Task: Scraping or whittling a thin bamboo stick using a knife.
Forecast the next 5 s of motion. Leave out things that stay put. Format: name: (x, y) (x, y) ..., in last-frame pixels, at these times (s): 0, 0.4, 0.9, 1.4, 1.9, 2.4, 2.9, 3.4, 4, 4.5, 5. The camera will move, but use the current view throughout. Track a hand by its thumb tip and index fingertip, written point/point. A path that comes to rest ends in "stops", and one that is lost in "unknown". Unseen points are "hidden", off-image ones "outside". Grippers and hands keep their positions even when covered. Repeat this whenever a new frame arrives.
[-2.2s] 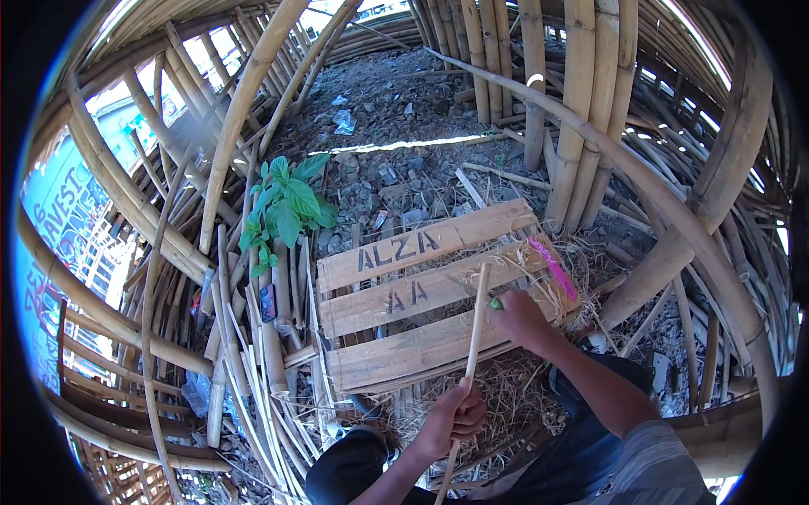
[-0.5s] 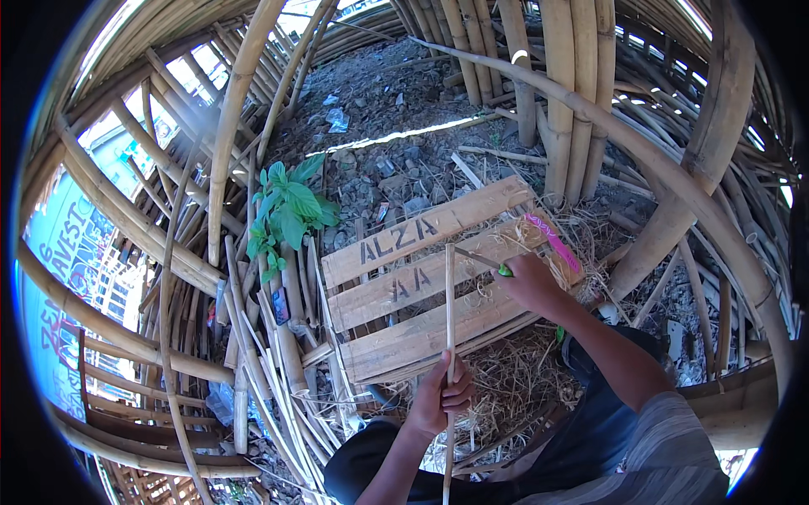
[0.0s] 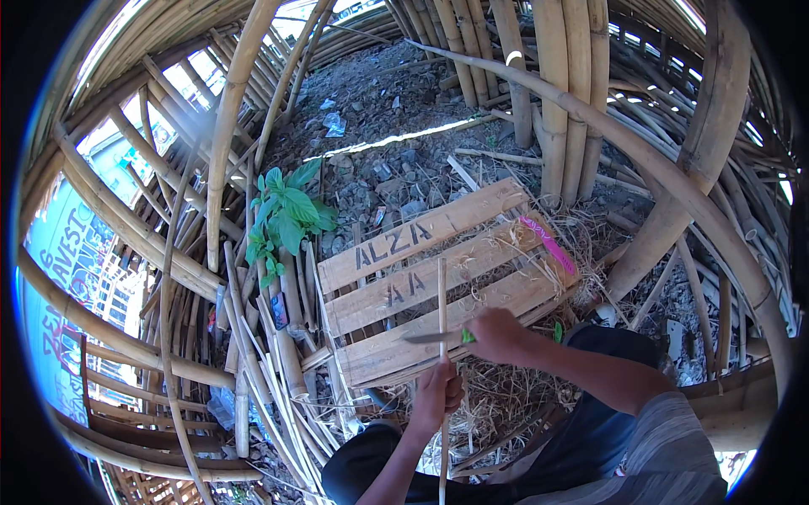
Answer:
thin bamboo stick: (444, 361) (446, 365) (437, 361) (443, 364) (437, 366) (423, 352) (444, 343) (458, 316) (461, 307) (465, 316) (454, 352)
knife with green handle: (456, 337) (464, 294) (445, 324) (469, 293) (468, 282) (471, 273) (470, 273) (468, 270) (462, 289) (489, 254) (480, 254)
left hand: (440, 358)/(446, 382) (448, 366)/(449, 385) (441, 363)/(448, 382) (445, 366)/(446, 383) (440, 369)/(439, 386) (431, 363)/(430, 381) (445, 347)/(448, 367) (452, 306)/(458, 335) (461, 302)/(466, 324) (465, 311)/(468, 335) (455, 355)/(455, 377)
right hand: (466, 341)/(474, 335) (469, 309)/(480, 306) (456, 328)/(463, 324) (474, 308)/(484, 303) (473, 299)/(481, 299) (476, 294)/(488, 291) (472, 288)/(488, 285) (470, 284)/(491, 283) (473, 300)/(486, 292) (491, 258)/(507, 267) (478, 266)/(494, 269)

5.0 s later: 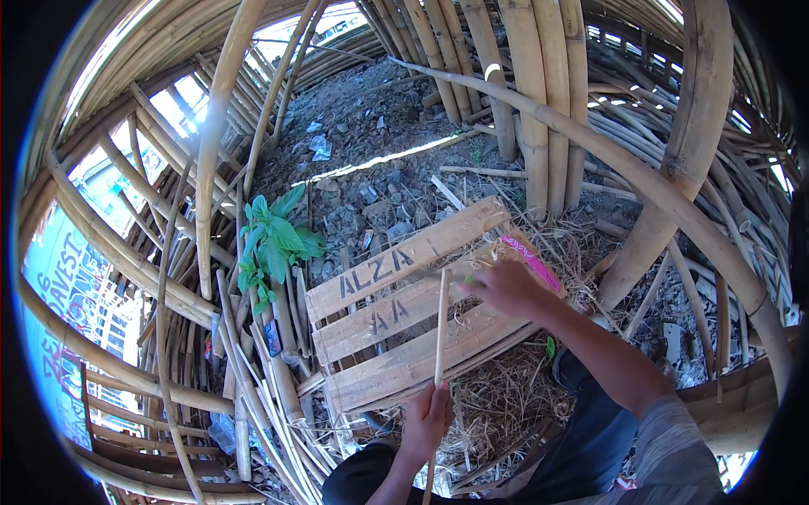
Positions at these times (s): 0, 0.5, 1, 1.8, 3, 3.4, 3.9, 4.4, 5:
thin bamboo stick: (439, 379) (404, 385) (425, 383) (445, 387) (421, 386) (423, 384) (426, 387) (426, 381) (426, 379)
knife with green handle: (463, 279) (461, 280) (427, 373) (445, 292) (426, 354) (438, 306) (450, 294) (440, 319) (430, 361)
left hand: (440, 382)/(441, 403) (396, 386)/(398, 415) (416, 386)/(424, 414) (438, 388)/(440, 414) (426, 388)/(432, 410) (424, 385)/(429, 404) (426, 389)/(432, 411) (420, 377)/(431, 397) (426, 382)/(434, 403)
right hand: (460, 292)/(478, 293) (469, 296)/(484, 307) (439, 382)/(460, 368) (445, 308)/(466, 311) (432, 352)/(454, 345) (437, 333)/(456, 331) (453, 300)/(471, 302) (443, 334)/(458, 328) (438, 367)/(459, 356)

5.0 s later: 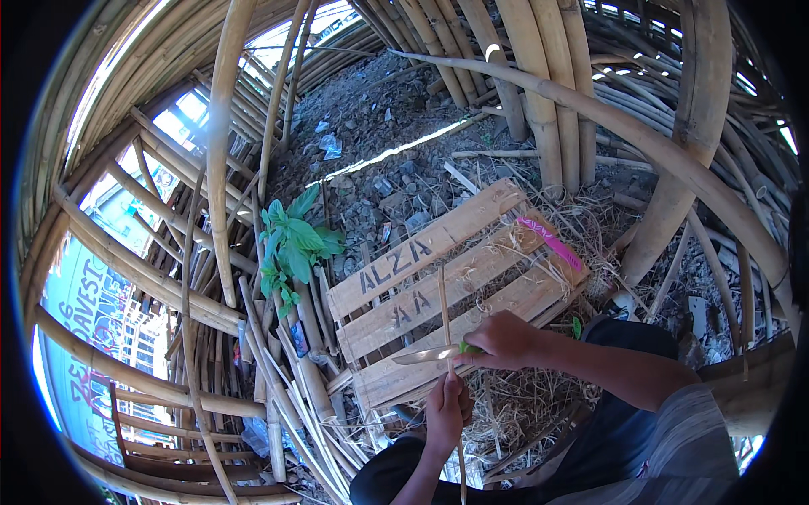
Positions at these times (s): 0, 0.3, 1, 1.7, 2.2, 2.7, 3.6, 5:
knife with green handle: (453, 351) (455, 331) (468, 298) (458, 352) (456, 324) (455, 334) (458, 340) (464, 323)
right hand: (461, 357)/(482, 344) (457, 342)/(482, 336) (469, 304)/(497, 298) (461, 360)/(481, 345) (459, 340)/(483, 330) (459, 344)/(484, 335) (460, 342)/(482, 333) (462, 333)/(493, 332)

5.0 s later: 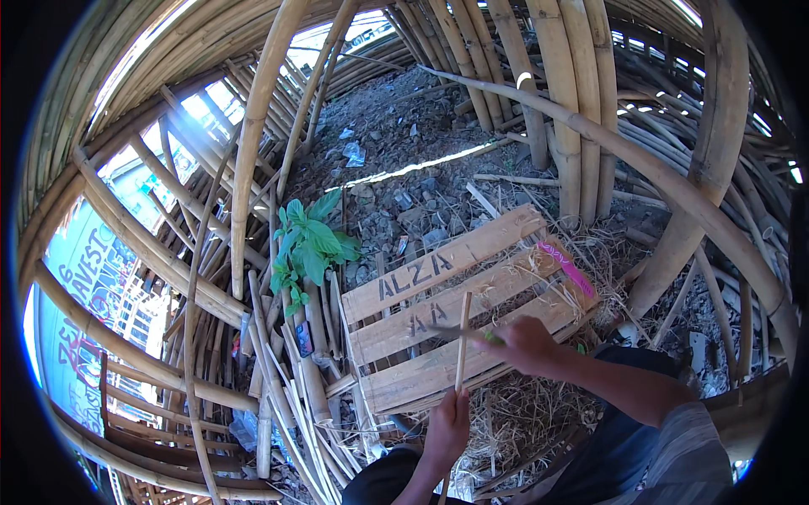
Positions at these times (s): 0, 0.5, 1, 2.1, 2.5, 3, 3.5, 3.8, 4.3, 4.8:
knife with green handle: (480, 336) (498, 301) (473, 342) (472, 348) (476, 341) (464, 365) (465, 366) (464, 364) (473, 348) (497, 293)
right hand: (478, 345)/(506, 348) (495, 305)/(515, 323) (472, 353)/(496, 352) (471, 355)/(493, 353) (473, 354)/(495, 353) (469, 363)/(488, 359) (469, 368)/(495, 365) (467, 365)/(494, 365) (470, 360)/(497, 355) (490, 304)/(516, 321)

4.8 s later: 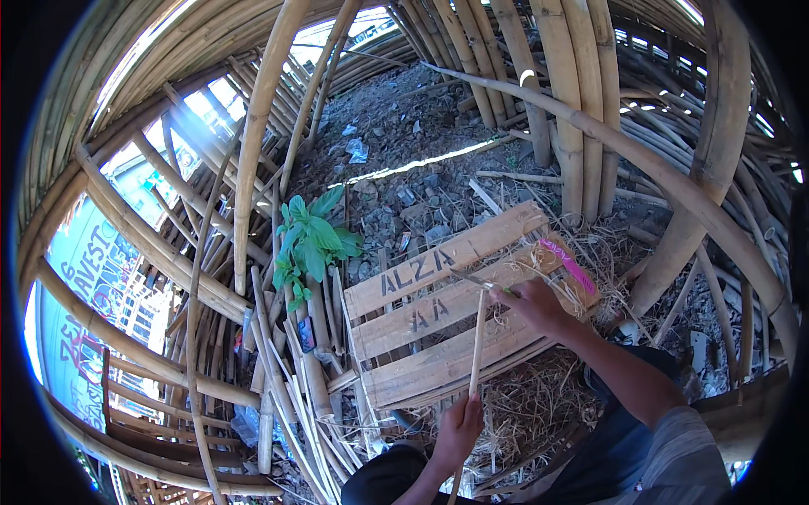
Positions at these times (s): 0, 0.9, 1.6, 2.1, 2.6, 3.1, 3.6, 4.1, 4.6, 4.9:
thin bamboo stick: (474, 389) (463, 380) (460, 381) (457, 382) (464, 384) (468, 385) (454, 381) (463, 380) stops
knife with green handle: (499, 289) (478, 337) (482, 326) (483, 314) (475, 349) (475, 340) (494, 297) (479, 343) (478, 344) (480, 327)
left hand: (473, 395)/(473, 412) (460, 380)/(474, 382) (460, 383)/(471, 396) (463, 385)/(465, 400) (470, 389)/(466, 397) (473, 390)/(468, 399) (459, 382)/(459, 398) (471, 383)/(464, 396) stops
right hand: (492, 300)/(519, 317) (478, 346)/(501, 351) (480, 339)/(500, 338) (478, 326)/(504, 330) (473, 352)/(500, 350) (474, 347)/(497, 345) (488, 310)/(511, 328) (479, 347)/(505, 344) (477, 348)/(505, 349) (474, 341)/(503, 344)

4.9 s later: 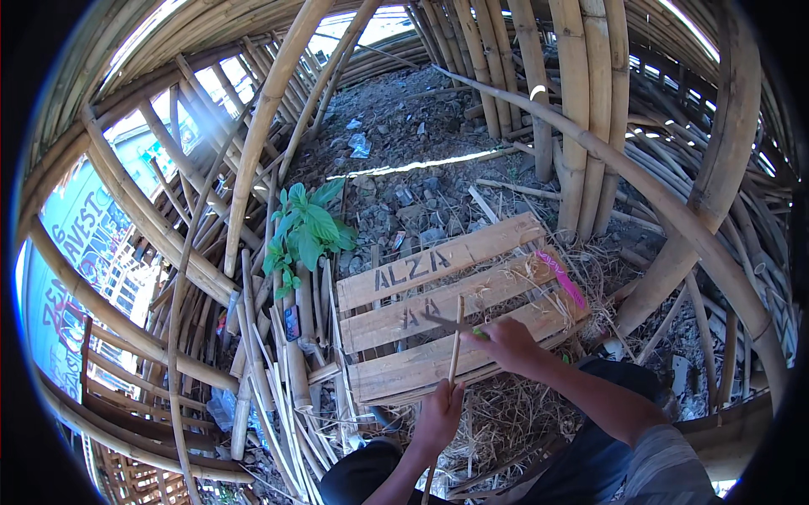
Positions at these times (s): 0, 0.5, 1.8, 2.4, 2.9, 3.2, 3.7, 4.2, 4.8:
knife with green handle: (470, 330) (463, 352) (473, 326) (462, 355) (464, 341) (464, 351) (463, 348) (475, 320) (463, 352)
right hand: (464, 343)/(492, 349) (460, 359)/(486, 360) (468, 338)/(495, 345) (461, 360)/(485, 360) (463, 348)/(490, 352) (465, 356)/(488, 353) (462, 354)/(490, 357) (470, 333)/(497, 340) (463, 356)/(491, 360)

